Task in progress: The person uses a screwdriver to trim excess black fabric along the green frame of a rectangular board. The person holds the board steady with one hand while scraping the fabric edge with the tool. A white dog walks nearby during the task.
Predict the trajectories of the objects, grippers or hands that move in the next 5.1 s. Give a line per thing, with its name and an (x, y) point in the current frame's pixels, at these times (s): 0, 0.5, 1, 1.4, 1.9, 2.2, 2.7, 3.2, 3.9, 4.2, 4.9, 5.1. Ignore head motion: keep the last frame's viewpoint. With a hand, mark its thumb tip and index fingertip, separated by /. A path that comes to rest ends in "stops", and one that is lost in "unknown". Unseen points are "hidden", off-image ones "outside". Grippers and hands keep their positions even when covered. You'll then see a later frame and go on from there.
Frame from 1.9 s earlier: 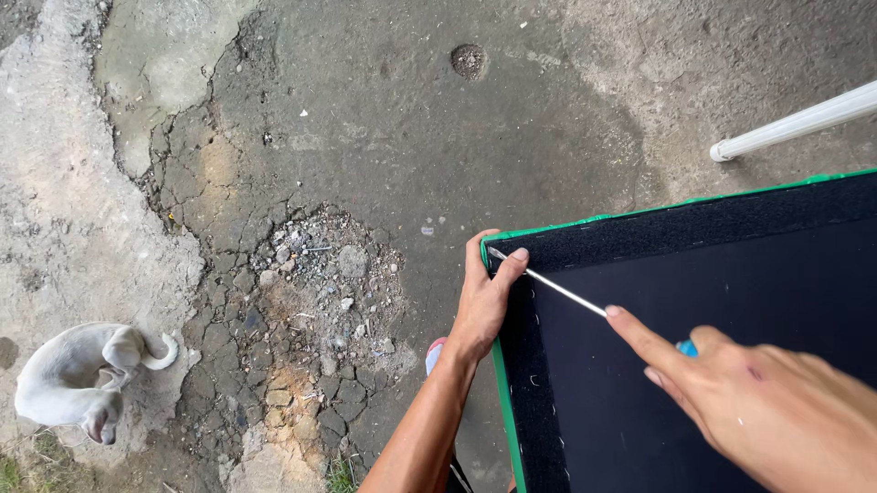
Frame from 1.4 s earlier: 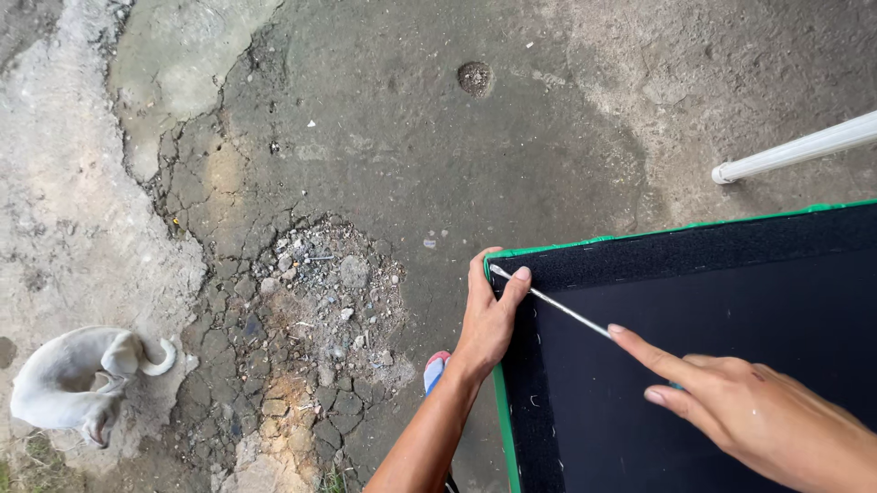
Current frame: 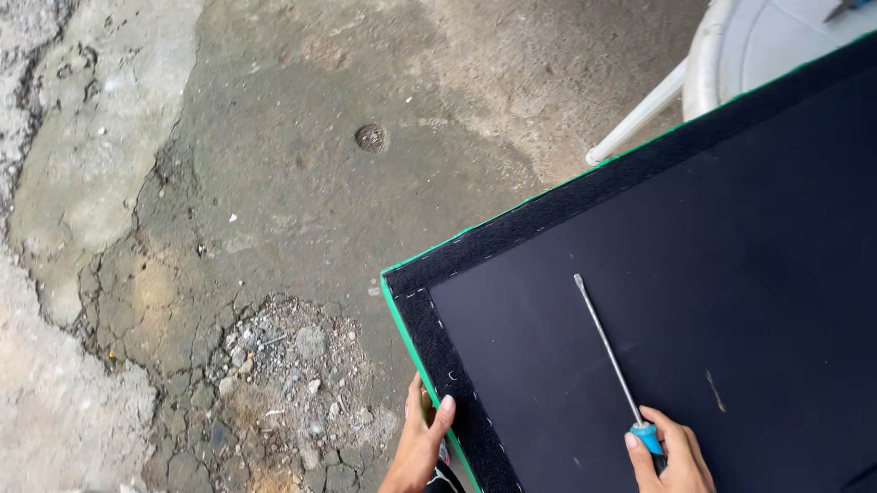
blue-handled flathead screwdriver: (621, 379) (605, 386) (682, 461) (674, 486) (684, 489) outside outside outside outside outside outside outside
left hand: (450, 395)/(421, 367) (444, 368)/(407, 344) (453, 364)/(419, 331) (440, 364)/(413, 338) (433, 358)/(420, 379) (419, 356)/(405, 364) (459, 459)/(442, 471) outside outside outside outside outside
right hand: (633, 436)/(648, 412) (612, 463)/(652, 424) outside outside outside outside outside outside outside outside outside outside

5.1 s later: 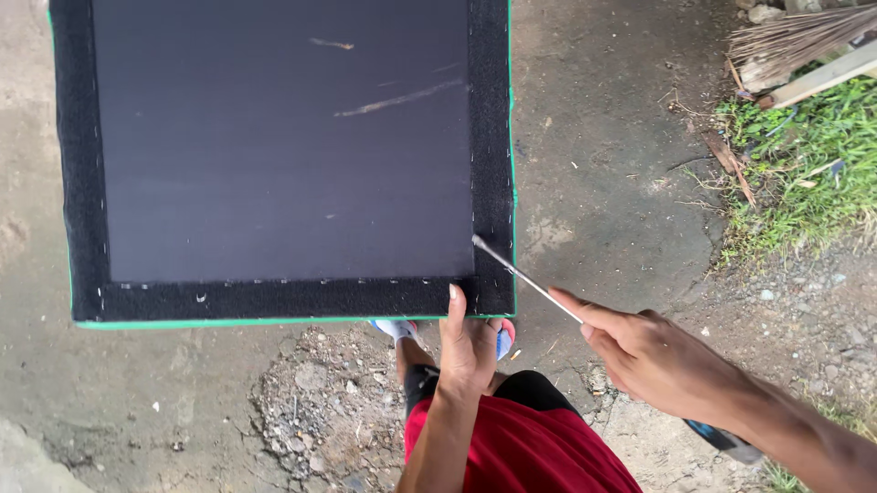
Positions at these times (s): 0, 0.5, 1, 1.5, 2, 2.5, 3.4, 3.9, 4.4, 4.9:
blue-handled flathead screwdriver: (559, 304) (525, 297) (538, 332) (536, 328) (520, 310) (514, 380) (422, 408) (343, 435) (318, 441) (310, 425)
left hand: (450, 291)/(476, 276) (444, 286)/(454, 283) (463, 289)/(462, 270) (467, 278)/(467, 265) (466, 280)/(459, 266) (454, 310)/(470, 296) (404, 324)/(418, 344) (350, 332)/(385, 330) (322, 341)/(360, 329) (329, 341)/(365, 339)
right hand: (581, 333)/(549, 279) (559, 335)/(535, 286) (564, 364)/(538, 316) (562, 358)/(537, 320) (542, 338)/(529, 300) (538, 414)/(515, 376) (416, 471)/(425, 419) (318, 480)/(354, 429) (299, 479)/(332, 434) (284, 452)/(315, 418)

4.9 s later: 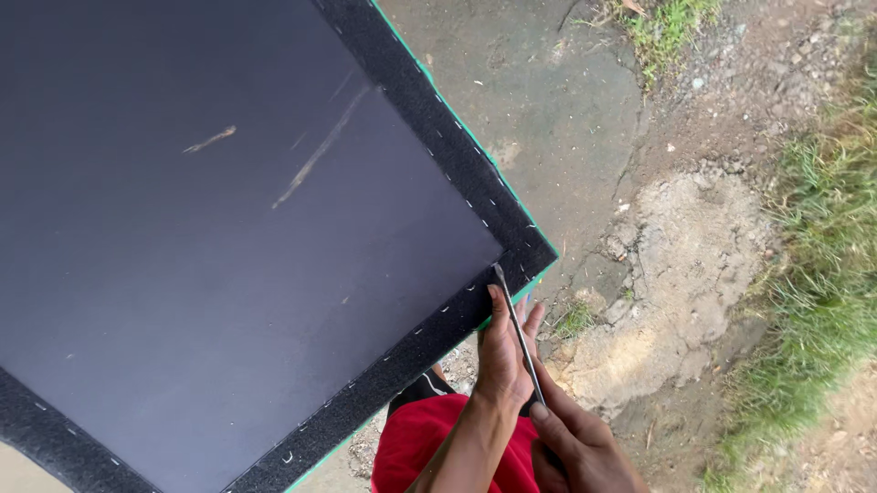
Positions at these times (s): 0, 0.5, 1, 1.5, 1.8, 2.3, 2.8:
blue-handled flathead screwdriver: (532, 375) (503, 375) (509, 363) (479, 363) (490, 405) (466, 415) (469, 411)
left hand: (490, 291)/(508, 273) (470, 290)/(496, 260) (450, 297)/(496, 289) (427, 303)/(460, 304) (398, 304)/(438, 281) (449, 329)/(465, 298) (443, 321)/(462, 295)
right hand: (534, 411)/(527, 368) (496, 398)/(483, 351) (524, 409)/(516, 370) (501, 433)/(495, 374) (523, 483)/(502, 426) (453, 484)/(468, 425) (457, 474)/(477, 417)

